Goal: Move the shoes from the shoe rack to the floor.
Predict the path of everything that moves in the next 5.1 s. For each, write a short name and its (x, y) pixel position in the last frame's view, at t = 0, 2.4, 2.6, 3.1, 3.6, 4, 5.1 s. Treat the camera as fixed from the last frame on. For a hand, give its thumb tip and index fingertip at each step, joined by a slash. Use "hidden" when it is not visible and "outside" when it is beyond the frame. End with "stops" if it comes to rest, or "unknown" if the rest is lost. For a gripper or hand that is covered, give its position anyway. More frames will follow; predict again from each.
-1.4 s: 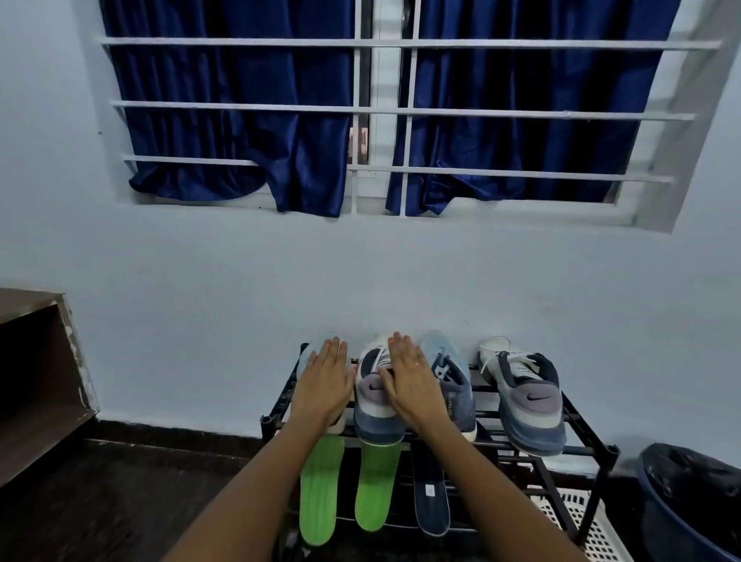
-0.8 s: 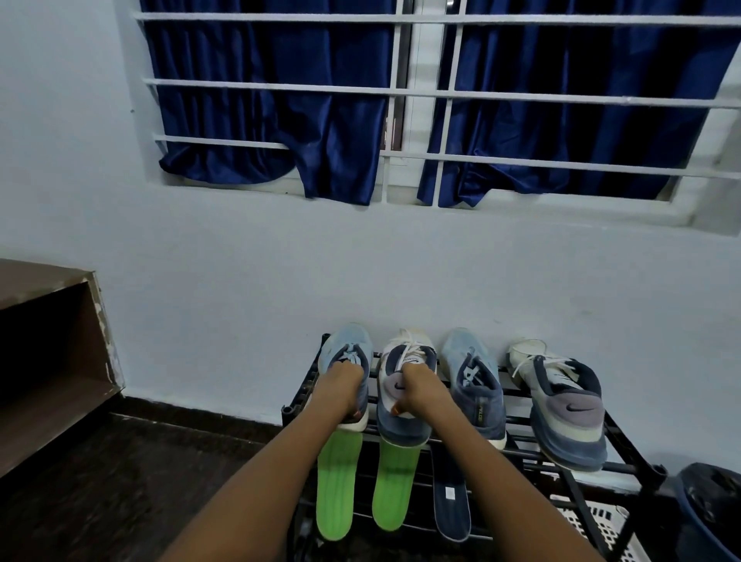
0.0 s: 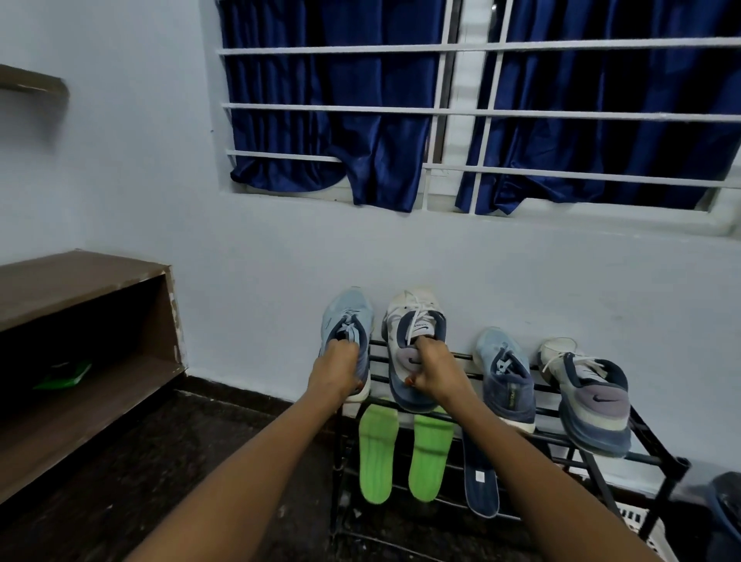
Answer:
light blue sneaker: (346, 336) outside outside stops
white and grey Nike sneaker: (413, 345) outside outside stops
light blue sneaker: (505, 378) (505, 378) (505, 378) (505, 378) (505, 378) (505, 378) (464, 332)
white and grey Nike sneaker: (588, 395) (588, 395) (588, 395) (588, 395) (588, 395) (588, 395) (568, 354)
left hand: (354, 373)/(350, 355) outside outside (291, 440)/(284, 432) (472, 391)/(459, 376) (534, 384)/(518, 348) (474, 374)/(468, 356)
right hand: (408, 376)/(417, 356) outside outside (316, 448)/(330, 447) (492, 388)/(500, 374) (562, 382)/(586, 351) (562, 382)/(570, 361)

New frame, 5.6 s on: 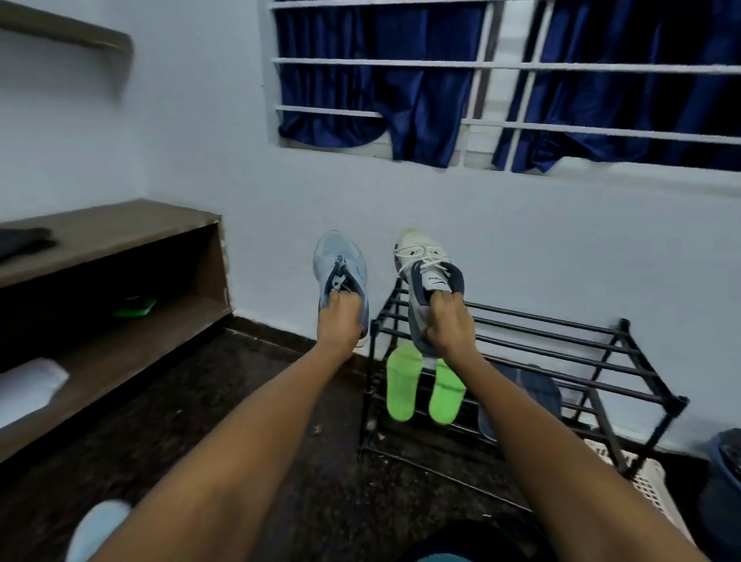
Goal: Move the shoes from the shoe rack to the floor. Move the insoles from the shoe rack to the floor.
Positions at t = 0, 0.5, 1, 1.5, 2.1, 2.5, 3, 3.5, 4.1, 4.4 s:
light blue sneaker: (342, 280) (239, 372) (247, 445) (253, 478) (257, 488) (253, 483) stops
white and grey Nike sneaker: (428, 286) (315, 347) (308, 426) (307, 460) (310, 465) (304, 459) stops
left hand: (353, 320)/(348, 305) (251, 403)/(249, 392) (254, 469)/(257, 460) (292, 561)/(281, 528) (280, 537)/(268, 517) (296, 513)/(284, 486) (346, 403)/(334, 377) (406, 385)/(396, 365) (401, 387)/(388, 379) (398, 389)/(390, 386)
right hand: (432, 319)/(438, 301) (318, 382)/(321, 361) (307, 457)/(311, 440) (307, 497)/(310, 474) (329, 534)/(318, 509) (322, 503)/(320, 480) (374, 410)/(373, 383) (460, 401)/(469, 389) (455, 396)/(467, 400) (457, 402)/(459, 401)

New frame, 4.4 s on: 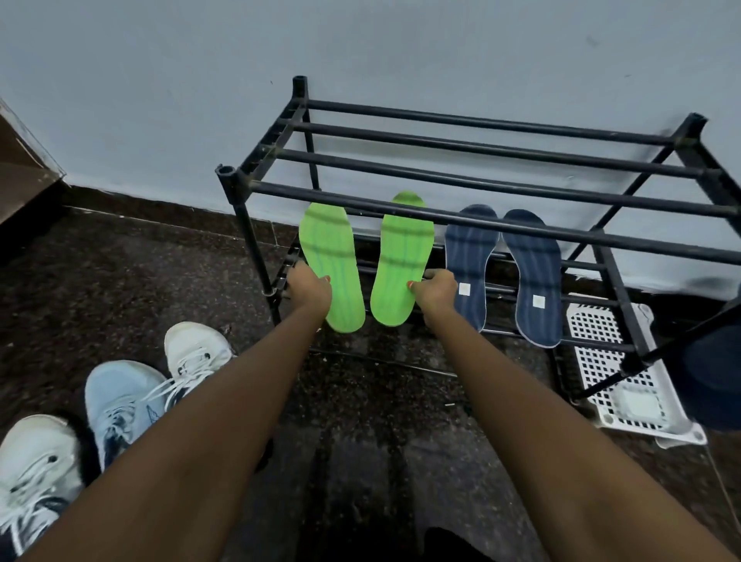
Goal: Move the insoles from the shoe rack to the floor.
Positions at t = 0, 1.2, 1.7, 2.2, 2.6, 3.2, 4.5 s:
green insole: (332, 267) (312, 426) (314, 446) (310, 445) (320, 464) stops
green insole: (402, 260) (374, 413) (383, 457) (383, 454) (380, 460) stops
navy blue insole: (469, 264) (469, 264) (469, 264) (469, 264) (469, 264) (469, 264) (465, 381)
navy blue insole: (536, 278) (536, 278) (536, 278) (536, 278) (536, 278) (533, 283) (554, 377)
left hand: (321, 277)/(310, 273) (290, 443)/(287, 422) (293, 461)/(290, 445) (295, 464)/(285, 448) (322, 404)/(317, 381) (425, 307)/(419, 291) (446, 404)/(439, 366)
right hand: (412, 284)/(415, 281) (387, 461)/(391, 452) (392, 493)/(396, 481) (387, 489)/(394, 487) (445, 443)/(446, 436) (557, 322)/(554, 320) (564, 418)/(565, 399)

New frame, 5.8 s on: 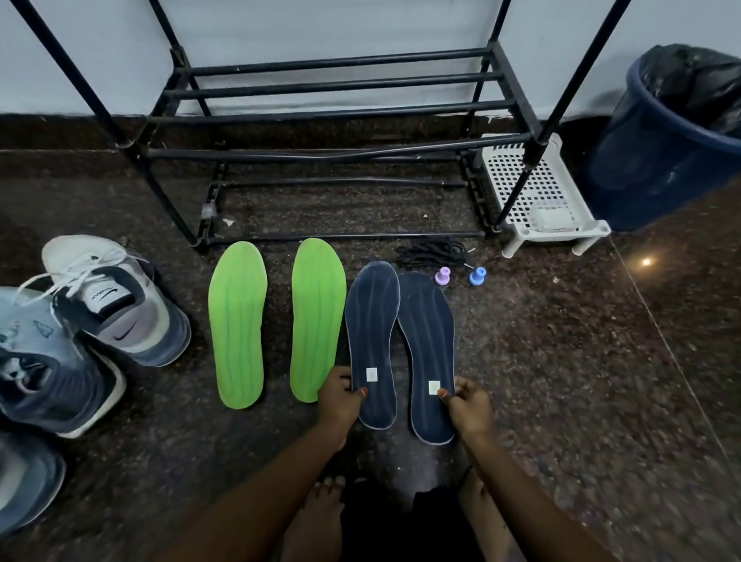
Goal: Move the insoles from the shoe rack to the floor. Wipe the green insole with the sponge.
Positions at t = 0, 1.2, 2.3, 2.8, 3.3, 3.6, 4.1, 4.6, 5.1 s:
white perforated plastic tray: (536, 191) (536, 191) (543, 201) (560, 249) (577, 291) stops
small white sponge: (551, 217) (551, 217) (551, 217) (551, 217) (551, 217) (551, 217) (584, 332) (586, 334) (596, 336)
left hand: (362, 391)/(356, 377) (364, 281)/(366, 271) (405, 248)/(387, 214) (405, 253)/(385, 216) (410, 274)/(389, 235) (413, 287)/(395, 249) (421, 289)/(404, 247) (428, 294)/(411, 253) (429, 296)/(413, 256)
right hand: (443, 393)/(443, 389) (537, 264)/(542, 235) (532, 272)/(538, 234) (557, 347)/(557, 305) (587, 393)/(575, 356) (602, 374)/(596, 350) (590, 328)/(588, 333) (606, 332)/(605, 342) (621, 329)/(607, 316)

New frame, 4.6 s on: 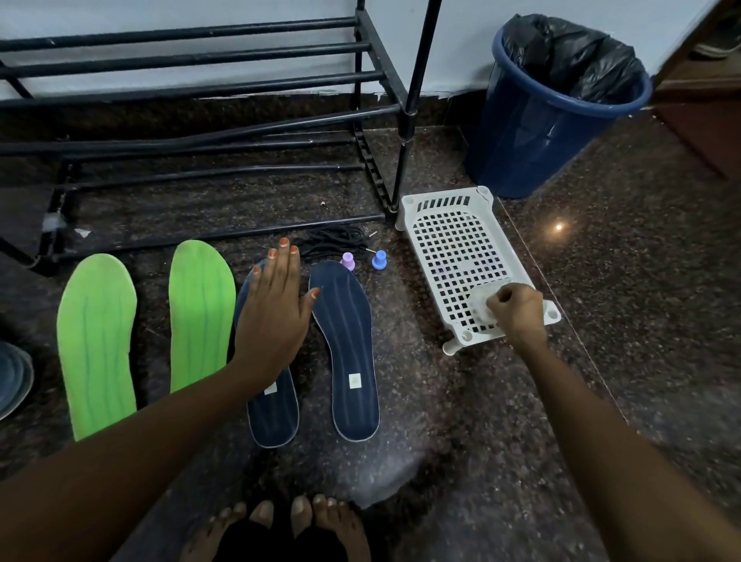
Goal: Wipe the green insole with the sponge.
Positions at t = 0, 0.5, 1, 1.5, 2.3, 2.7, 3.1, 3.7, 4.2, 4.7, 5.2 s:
green insole: (97, 345) (97, 345) (97, 345) (97, 345) (97, 345) (97, 345) (105, 353) (117, 346) (88, 324) outside hidden
small white sponge: (487, 302) (497, 303) (503, 303) (529, 297) (255, 263) (168, 310) (142, 336) (145, 337) (145, 283) (58, 101) hidden
left hand: (313, 286)/(289, 244) (314, 288)/(292, 247) (323, 288)/(301, 247) (323, 288)/(301, 247) (166, 284)/(125, 232) (94, 358)/(59, 324) (107, 352)/(58, 333) (119, 346)/(93, 350) (82, 323)/(73, 302) outside unknown
right hand: (500, 299)/(499, 309) (512, 294)/(500, 283) (506, 297)/(505, 290) (538, 290)/(532, 283) (252, 258)/(256, 251) (161, 305)/(162, 299) (141, 332)/(142, 327) (150, 330)/(150, 325) (141, 286)/(129, 262) outside unknown

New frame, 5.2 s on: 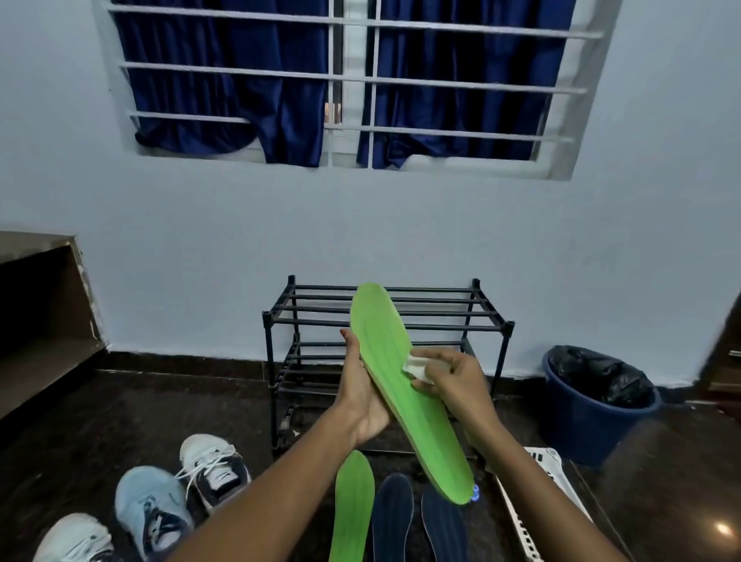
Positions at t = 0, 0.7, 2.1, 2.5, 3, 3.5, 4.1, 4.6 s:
green insole: (405, 392) (397, 416) (433, 464) (433, 467) (418, 473) (417, 477) (427, 482) (426, 485)
small white sponge: (417, 369) (397, 391) (417, 385) (423, 384) (405, 390) (401, 400) (417, 405) (411, 417)
left hand: (346, 327)/(418, 344) (340, 349)/(406, 362) (396, 361)/(442, 381) (396, 362)/(443, 382) (384, 369)/(429, 383) (366, 367)/(422, 381) (385, 375)/(437, 394) (384, 375)/(443, 395)
right hand: (422, 367)/(410, 357) (392, 388)/(387, 382) (408, 378)/(403, 372) (412, 377)/(407, 369) (389, 382)/(385, 376) (391, 399)/(385, 383) (404, 398)/(402, 391) (403, 417)/(397, 400)

